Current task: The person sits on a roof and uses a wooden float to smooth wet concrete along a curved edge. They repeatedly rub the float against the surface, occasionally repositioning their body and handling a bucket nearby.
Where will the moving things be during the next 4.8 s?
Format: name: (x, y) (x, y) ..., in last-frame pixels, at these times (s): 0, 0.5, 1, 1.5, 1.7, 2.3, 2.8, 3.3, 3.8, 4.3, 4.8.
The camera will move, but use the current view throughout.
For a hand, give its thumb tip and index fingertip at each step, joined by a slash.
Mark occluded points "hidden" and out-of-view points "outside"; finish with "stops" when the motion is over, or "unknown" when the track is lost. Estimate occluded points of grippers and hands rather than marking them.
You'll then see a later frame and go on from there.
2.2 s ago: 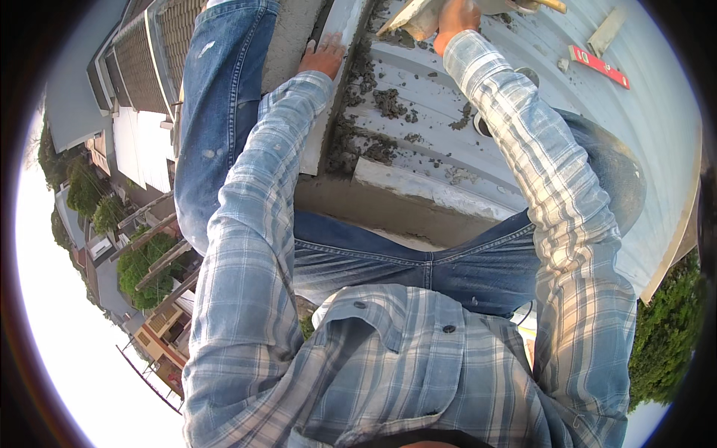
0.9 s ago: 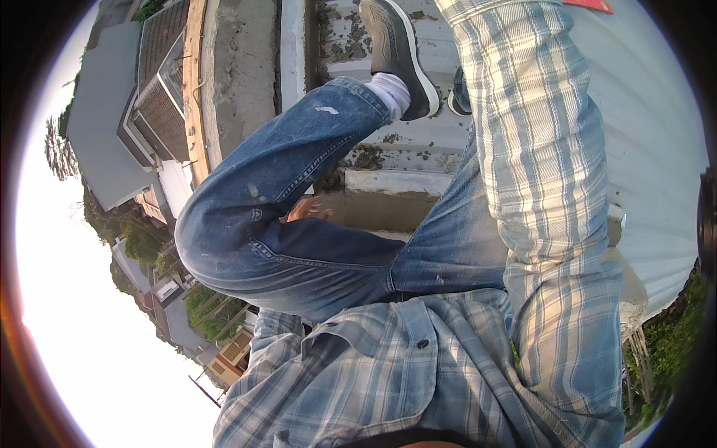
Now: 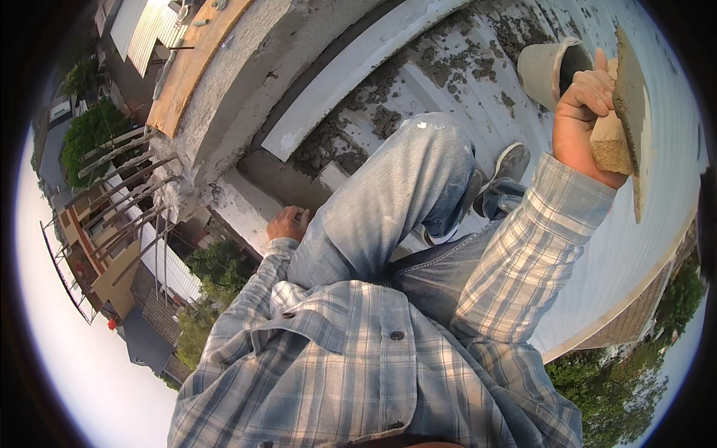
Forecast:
wooden float: (623, 121) (554, 115) (379, 209) (424, 218) (410, 224) (391, 179) (391, 171) (314, 139) (304, 143) (327, 119) (303, 140)
left hand: (301, 213)/(298, 213) (296, 208)/(290, 211) (277, 206)/(271, 202) (272, 206)/(264, 199) (309, 200)/(302, 196) (367, 203)/(370, 177) (367, 191)/(374, 166) (299, 154)/(307, 139) (292, 156)/(296, 149) (313, 134)/(318, 122) (292, 154)/(300, 152)
right hand: (634, 105)/(610, 52) (559, 68)/(450, 26) (381, 204)/(345, 212) (431, 222)/(412, 225) (416, 227)/(397, 231) (405, 140)/(400, 132) (322, 102)/(299, 117) (308, 79)/(288, 98) (300, 80)/(284, 101) stops

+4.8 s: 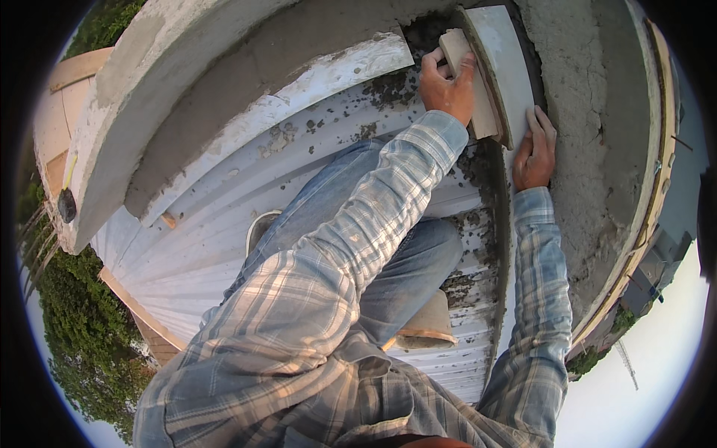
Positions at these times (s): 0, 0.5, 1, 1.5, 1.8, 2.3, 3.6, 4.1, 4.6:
wooden float: (476, 81) (491, 126) (492, 127) (477, 72) (473, 87) (471, 80) (479, 91) (473, 77) (475, 73)
left hand: (471, 59)/(451, 55) (491, 105)/(469, 94) (484, 103)/(463, 97) (476, 54)/(449, 46) (469, 66)/(449, 62) (469, 61)/(447, 58) (475, 73)/(456, 63) (468, 60)/(446, 56) (470, 58)/(448, 54)

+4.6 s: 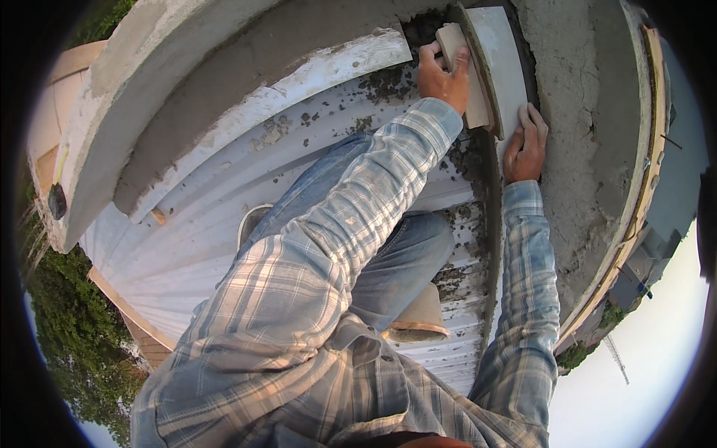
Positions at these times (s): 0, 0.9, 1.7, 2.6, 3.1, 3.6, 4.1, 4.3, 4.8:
wooden float: (470, 72) (472, 73) (474, 74) (485, 119) (469, 70) (468, 70) (479, 98) (470, 66) (469, 63)
left hand: (467, 57)/(445, 53) (464, 53)/(445, 56) (462, 56)/(443, 61) (474, 96)/(456, 99) (461, 50)/(438, 49) (463, 46)/(438, 44) (474, 76)/(452, 70) (469, 48)/(441, 41) (464, 47)/(438, 45)

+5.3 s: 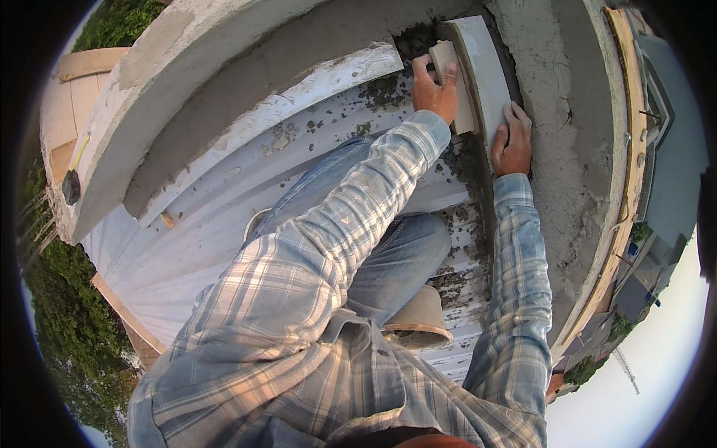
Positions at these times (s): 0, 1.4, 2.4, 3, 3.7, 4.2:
wooden float: (458, 84) (462, 98) (472, 114) (474, 116) (484, 136) (487, 186)
left hand: (455, 68)/(434, 66) (456, 77)/(443, 80) (463, 90)/(453, 96) (462, 89)/(454, 101) (478, 115)/(465, 116) (478, 161)/(473, 168)

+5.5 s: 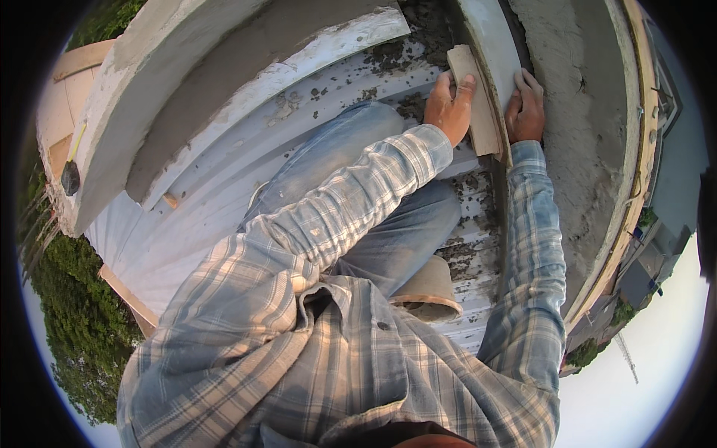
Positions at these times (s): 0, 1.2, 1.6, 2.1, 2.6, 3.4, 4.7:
wooden float: (481, 99) (479, 76) (482, 161) (494, 150) (482, 100) (483, 113) (498, 130)
left hand: (471, 78)/(462, 76) (465, 57)/(457, 66) (476, 142)/(466, 140) (487, 135)/(472, 134) (475, 81)/(461, 81) (474, 97)/(464, 93) (488, 112)/(478, 115)

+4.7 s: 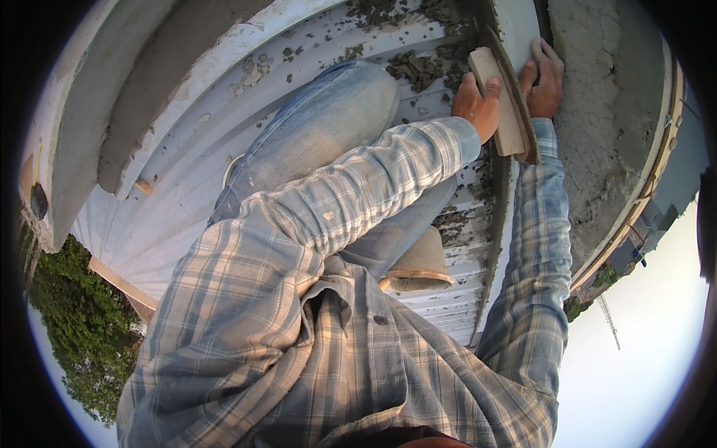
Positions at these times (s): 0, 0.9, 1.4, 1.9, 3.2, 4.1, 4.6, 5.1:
wooden float: (505, 101) (504, 99) (542, 94) (182, 101) hidden hidden hidden hidden
left hand: (495, 79)/(482, 80) (492, 79)/(481, 79) (538, 88)/(518, 64) (170, 90)/(167, 56) (183, 161)/(178, 144) (204, 88)/(195, 72) (455, 56)/(514, 58) (474, 41)/(525, 47)
right hand: (531, 59)/(532, 41) (532, 60)/(534, 42) (524, 61)/(525, 44) (555, 88)/(565, 73) (419, 155)/(421, 139) (442, 184)/(449, 165) (489, 220)/(519, 207) (488, 225)/(517, 210)

